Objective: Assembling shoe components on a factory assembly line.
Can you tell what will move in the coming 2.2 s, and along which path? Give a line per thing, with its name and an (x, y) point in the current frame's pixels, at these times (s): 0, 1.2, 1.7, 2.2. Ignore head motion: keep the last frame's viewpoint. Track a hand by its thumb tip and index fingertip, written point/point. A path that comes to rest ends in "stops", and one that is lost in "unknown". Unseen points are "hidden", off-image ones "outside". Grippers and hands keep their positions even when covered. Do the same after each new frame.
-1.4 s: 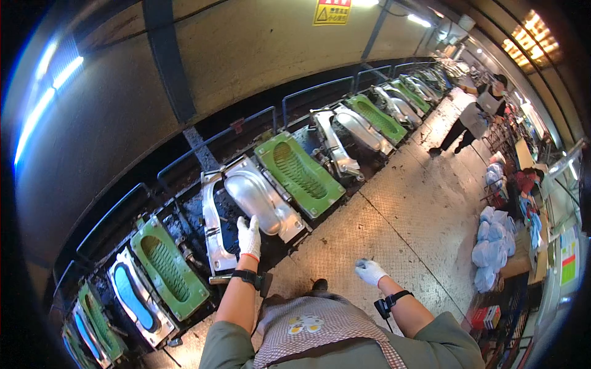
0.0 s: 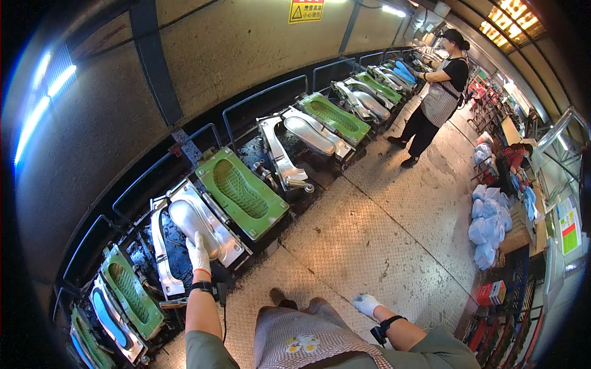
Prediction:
black sandal upper with blue insole: (403, 71) (403, 71) (403, 71) (226, 212)
right hand: (352, 304)/(355, 305) (314, 311)/(317, 308) (310, 301)/(313, 299) (235, 236)/(248, 204)

